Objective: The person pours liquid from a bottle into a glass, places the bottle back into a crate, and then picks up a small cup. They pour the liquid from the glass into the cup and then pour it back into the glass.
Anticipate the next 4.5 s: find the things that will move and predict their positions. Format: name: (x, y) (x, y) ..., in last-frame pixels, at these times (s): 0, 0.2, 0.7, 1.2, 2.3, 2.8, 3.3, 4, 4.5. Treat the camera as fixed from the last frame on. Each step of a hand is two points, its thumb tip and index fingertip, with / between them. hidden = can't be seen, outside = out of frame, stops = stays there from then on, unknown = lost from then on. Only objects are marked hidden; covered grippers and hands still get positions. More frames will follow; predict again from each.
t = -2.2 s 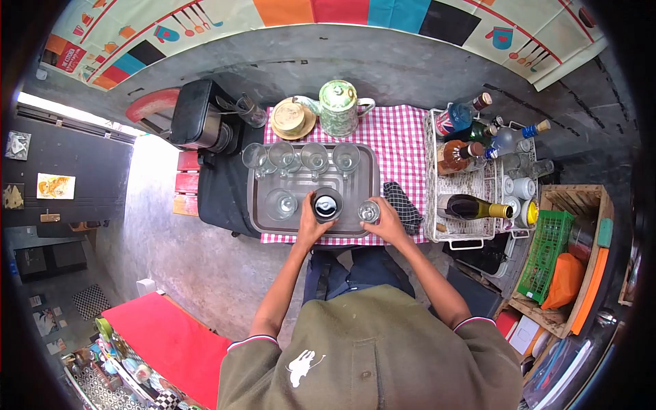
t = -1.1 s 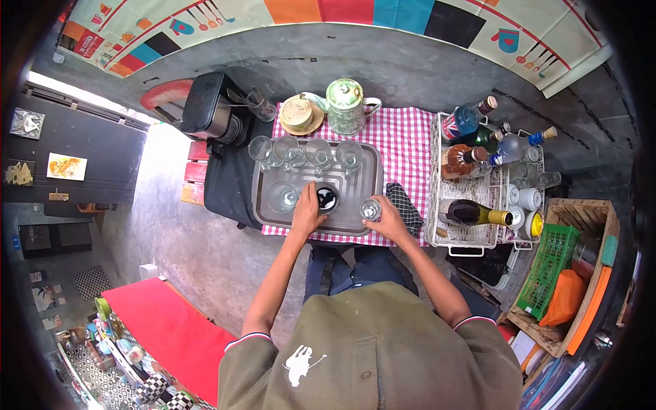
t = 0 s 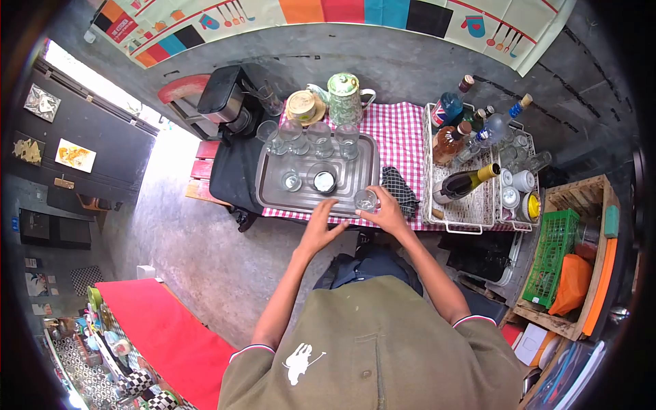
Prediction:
small clear glass tumbler: (366, 201) (361, 216) (366, 241) (398, 234) (433, 197) (439, 184) (442, 178) (443, 184) (444, 190)
dark wine bottle with gold neck: (464, 183) (464, 183) (464, 183) (464, 183) (464, 183) (465, 182) (464, 180) (483, 196) (486, 208)
left hand: (348, 225)/(336, 199) (358, 240)/(346, 209) (361, 257)/(357, 226) (393, 249)/(391, 216) (441, 212)/(428, 183) (448, 200)/(430, 171) (451, 194)/(433, 164) (452, 200)/(435, 169) (450, 206)/(439, 167)
right hand: (358, 213)/(368, 191) (354, 226)/(364, 203) (356, 253)/(368, 229) (388, 246)/(402, 220) (473, 196)/(483, 188) (465, 175)/(470, 167) (460, 173)/(465, 172) (477, 195)/(483, 190) (475, 203)/(486, 199)

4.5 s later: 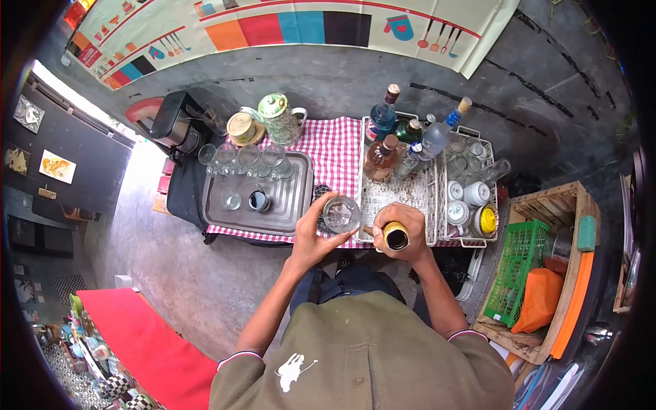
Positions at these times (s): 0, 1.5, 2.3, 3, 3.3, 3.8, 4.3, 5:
small clear glass tumbler: (340, 215) (290, 187) (289, 194) (291, 198) (293, 198) (297, 197) stops
dark wine bottle with gold neck: (395, 234) (340, 207) (333, 223) (336, 222) (339, 221) (342, 219) stops
left hand: (351, 231)/(333, 192) (297, 204)/(288, 168) (292, 210)/(286, 178) (291, 213)/(290, 181) (293, 212)/(292, 181) (298, 211)/(296, 180) unknown
right hand: (371, 231)/(382, 226) (309, 205)/(318, 198) (300, 221)/(312, 216) (303, 222)/(317, 220) (307, 223)/(323, 221) (311, 222)/(330, 220) stops

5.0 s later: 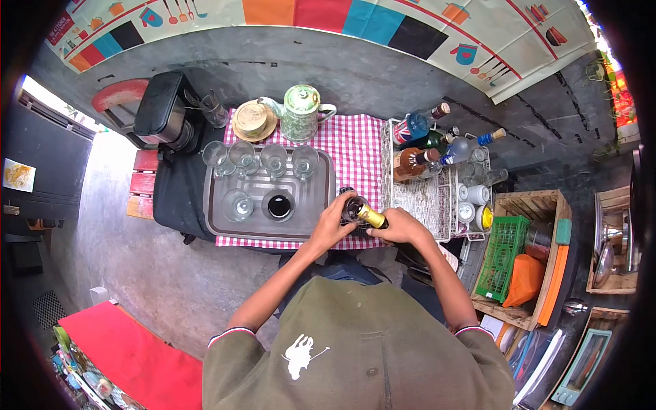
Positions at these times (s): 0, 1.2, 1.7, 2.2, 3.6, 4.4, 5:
small clear glass tumbler: (355, 209) (362, 207) (379, 210) (393, 215) (400, 225) (399, 226) (392, 239)
dark wine bottle with gold neck: (395, 230) (401, 232) (415, 235) (447, 236) (431, 207) (429, 214) (429, 212)
left hand: (358, 224)/(353, 192) (366, 225)/(362, 192) (383, 228)/(379, 192) (398, 230)/(391, 198) (407, 238)/(397, 210) (408, 238)/(397, 211) (403, 251)/(389, 224)
right hand: (371, 235)/(384, 230) (375, 232)/(384, 228) (392, 230)/(400, 227) (431, 225)/(436, 226) (430, 194)/(433, 196) (426, 207)/(434, 200) (437, 235)/(454, 223)

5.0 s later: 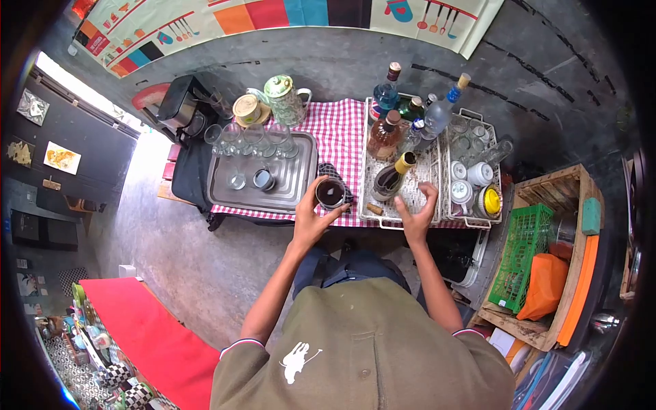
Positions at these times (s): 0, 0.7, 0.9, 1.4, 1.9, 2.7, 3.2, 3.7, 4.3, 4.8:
small clear glass tumbler: (330, 193) (284, 195) (269, 190) (243, 183) (238, 180) (262, 176) (269, 177) (270, 176) (254, 174) (240, 172)
wine glass with dark drink: (263, 179) (263, 179) (263, 179) (263, 179) (263, 179) (263, 179) (263, 179) (265, 181) (252, 183) (243, 182)
left hand: (345, 208)/(327, 177) (298, 209)/(279, 181) (278, 205)/(262, 176) (246, 199)/(238, 169) (241, 194)/(235, 163) (261, 193)/(251, 158) (262, 194)/(255, 158) (261, 196)/(254, 162) (251, 200)/(238, 160) (244, 201)/(229, 157)
right hand: (396, 199)/(419, 187) (299, 200)/(302, 175) (273, 203)/(279, 173) (237, 201)/(248, 169) (231, 194)/(239, 167) (253, 188)/(265, 164) (261, 189)/(272, 166) (262, 187)/(274, 166) (248, 188)/(257, 161) (236, 188)/(241, 157)

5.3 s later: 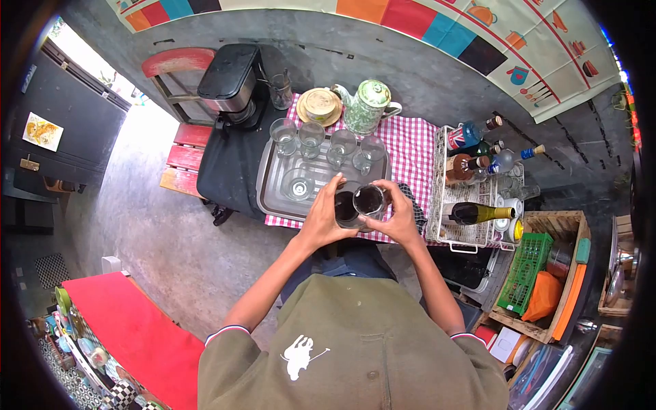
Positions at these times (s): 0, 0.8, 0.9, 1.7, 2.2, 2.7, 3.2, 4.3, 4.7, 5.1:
small clear glass tumbler: (370, 201) (362, 200) stops
right hand: (363, 219)/(374, 183) (358, 218)/(363, 182) (358, 218)/(363, 182) (358, 214)/(358, 180) (358, 215)/(356, 179) (355, 216)/(351, 180) (353, 214)/(349, 179) (350, 216)/(364, 192) (348, 214)/(366, 192) (349, 211)/(367, 193)

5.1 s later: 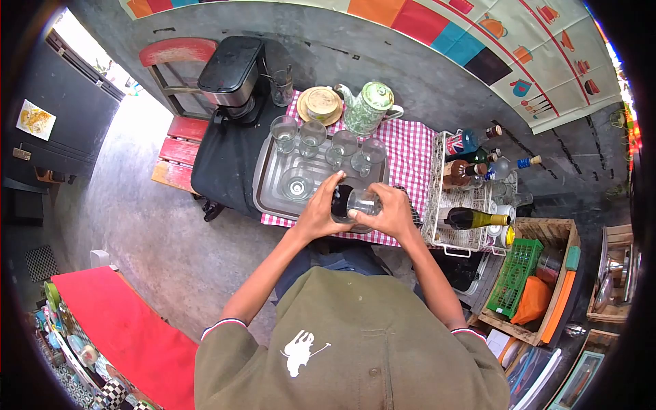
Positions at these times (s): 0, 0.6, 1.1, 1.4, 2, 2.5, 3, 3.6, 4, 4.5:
small clear glass tumbler: (364, 203) (369, 199) (376, 203) (381, 207) (384, 215) (383, 214) (377, 212) (373, 207) stops
wine glass with dark drink: (341, 202) (341, 198) (340, 198) (341, 198) (341, 197) (338, 194) (340, 193) (331, 192) stops
left hand: (353, 222)/(340, 172) (349, 217)/(339, 170) (348, 217)/(340, 173) (346, 216)/(343, 173) (344, 213)/(345, 174) (342, 211)/(342, 173) (343, 213)/(342, 176) (359, 214)/(364, 191) (360, 209)/(366, 194) (362, 204)/(370, 190)
right hand: (352, 214)/(370, 197) (360, 210)/(368, 190) (366, 217)/(378, 192) (369, 219)/(384, 197) (373, 224)/(386, 205) (371, 224)/(385, 204) (366, 222)/(380, 202) (367, 217)/(377, 198) (366, 214)/(376, 194) (364, 213)/(375, 193)

